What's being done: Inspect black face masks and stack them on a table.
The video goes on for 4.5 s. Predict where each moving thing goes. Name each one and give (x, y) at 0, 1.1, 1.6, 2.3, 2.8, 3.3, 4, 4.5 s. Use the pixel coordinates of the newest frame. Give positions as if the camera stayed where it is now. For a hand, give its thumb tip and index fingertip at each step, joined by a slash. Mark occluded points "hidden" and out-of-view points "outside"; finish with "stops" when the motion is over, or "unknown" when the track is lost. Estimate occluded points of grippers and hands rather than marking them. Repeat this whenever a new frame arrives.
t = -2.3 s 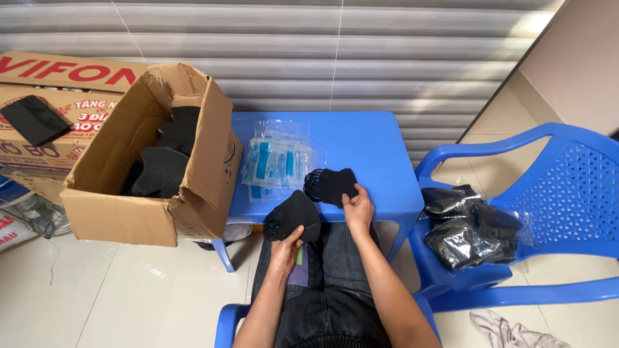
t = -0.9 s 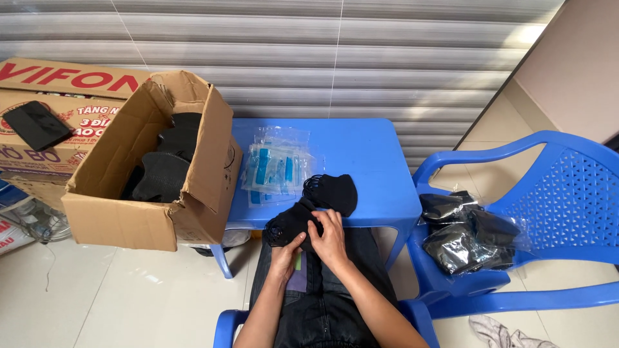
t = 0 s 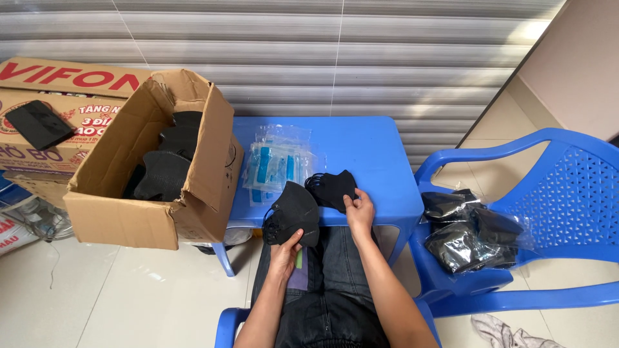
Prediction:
right hand: (347, 196)/(355, 190) (305, 210)/(305, 193) (307, 223)/(305, 216) (345, 196)/(354, 187) (344, 199)/(355, 184) (309, 211)/(307, 202) (310, 224)/(305, 221) (347, 191)/(352, 189)

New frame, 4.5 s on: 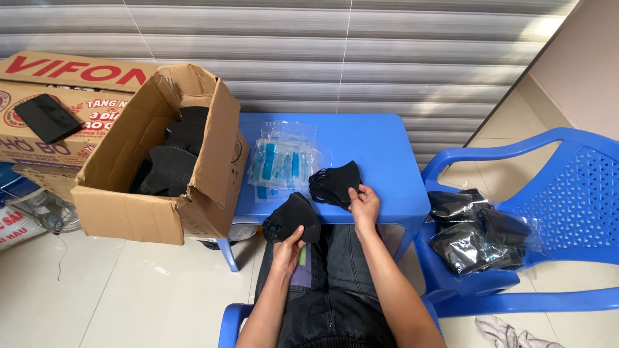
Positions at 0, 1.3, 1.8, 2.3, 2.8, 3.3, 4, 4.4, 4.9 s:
right hand: (351, 188)/(356, 187) (312, 210)/(312, 192) (308, 216)/(306, 212) (312, 218)/(309, 212) (348, 189)/(352, 184) (349, 193)/(358, 182) (306, 205)/(303, 197) (307, 206)/(304, 204) (305, 222)/(305, 217)

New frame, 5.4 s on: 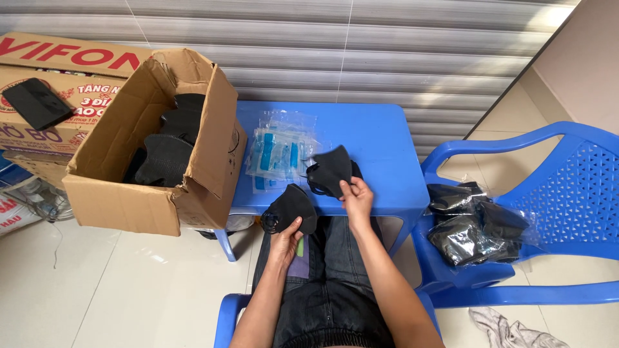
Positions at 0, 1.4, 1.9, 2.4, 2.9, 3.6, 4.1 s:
left hand: (301, 218)/(291, 210) (312, 220)/(304, 213) (308, 219)/(301, 215) (305, 219)/(296, 210) (304, 221)/(295, 211) (306, 215)/(298, 209) (315, 218)/(301, 225)
right hand: (342, 182)/(345, 179) (313, 201)/(309, 180) (309, 205)/(307, 199) (320, 195)/(316, 190) (347, 184)/(353, 179) (323, 191)/(322, 185) (310, 199)/(307, 192)

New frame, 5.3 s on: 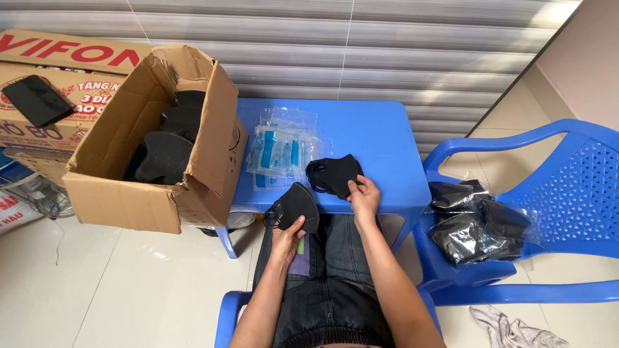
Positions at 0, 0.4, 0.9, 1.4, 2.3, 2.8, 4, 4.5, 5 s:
left hand: (304, 216)/(297, 209) (302, 214)/(296, 208) (306, 215)/(300, 208) (310, 218)/(300, 222) (303, 214)/(294, 211) (303, 213)/(294, 208) (307, 216)/(300, 212) (302, 217)/(296, 212) (301, 216)/(292, 211)
right hand: (350, 181)/(355, 178) (352, 185)/(360, 176) (321, 189)/(320, 181) (308, 199)/(306, 193) (335, 180)/(340, 177) (347, 182)/(357, 172) (312, 203)/(309, 194) (306, 212)/(301, 205) (344, 175)/(351, 171)

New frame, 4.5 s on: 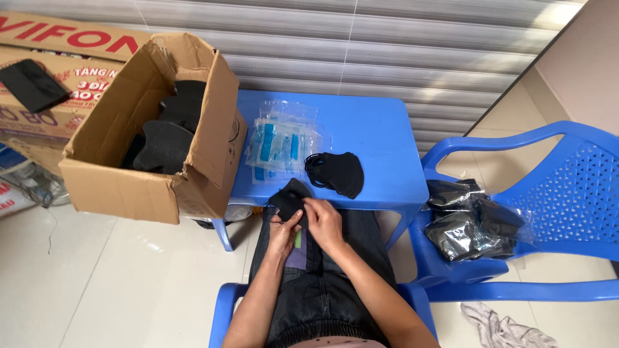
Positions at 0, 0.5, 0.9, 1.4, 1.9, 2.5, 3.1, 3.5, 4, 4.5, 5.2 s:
bundle of black face masks: (289, 199) (291, 204) (289, 206) (295, 200) (290, 207) (284, 206) (279, 210) (276, 207) (280, 206) (297, 184) hidden
left hand: (303, 210)/(296, 206) (301, 210)/(293, 205) (293, 212)/(287, 206) (294, 210)/(275, 204) (294, 212)/(288, 207) (296, 213)/(287, 208) (290, 214)/(283, 211) (287, 212)/(280, 210) (293, 211)/(282, 214) (279, 210)/(273, 212) (288, 211)/(283, 207)
right hand: (307, 205)/(302, 198) (345, 170)/(351, 166) (341, 173)/(353, 162) (305, 197)/(309, 187) (302, 205)/(302, 187) (301, 203)/(300, 197) (335, 168)/(340, 164) (337, 169)/(343, 162) (315, 189)/(315, 185) (304, 190)/(310, 189) (330, 173)/(359, 158)

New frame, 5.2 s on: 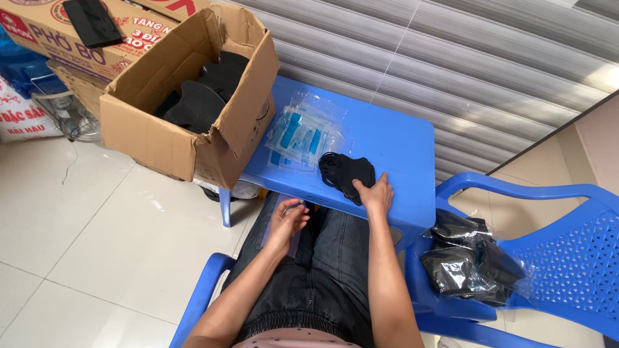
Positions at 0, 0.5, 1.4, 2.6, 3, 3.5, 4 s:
stack of black face masks: (347, 175) (353, 173) (354, 178) (344, 193) (370, 195) (362, 182) (341, 178)
left hand: (303, 207)/(298, 201) (339, 178)/(336, 142) (347, 185)/(361, 160) (336, 169)/(334, 178) (332, 166)/(327, 152) (322, 174)/(318, 171) (317, 168)/(318, 170)
right hand: (353, 181)/(385, 173) (355, 181)/(367, 171) (358, 188)/(366, 174) (347, 193)/(355, 195) (372, 194)/(378, 197) (363, 181)/(374, 179) (342, 176)/(352, 170)

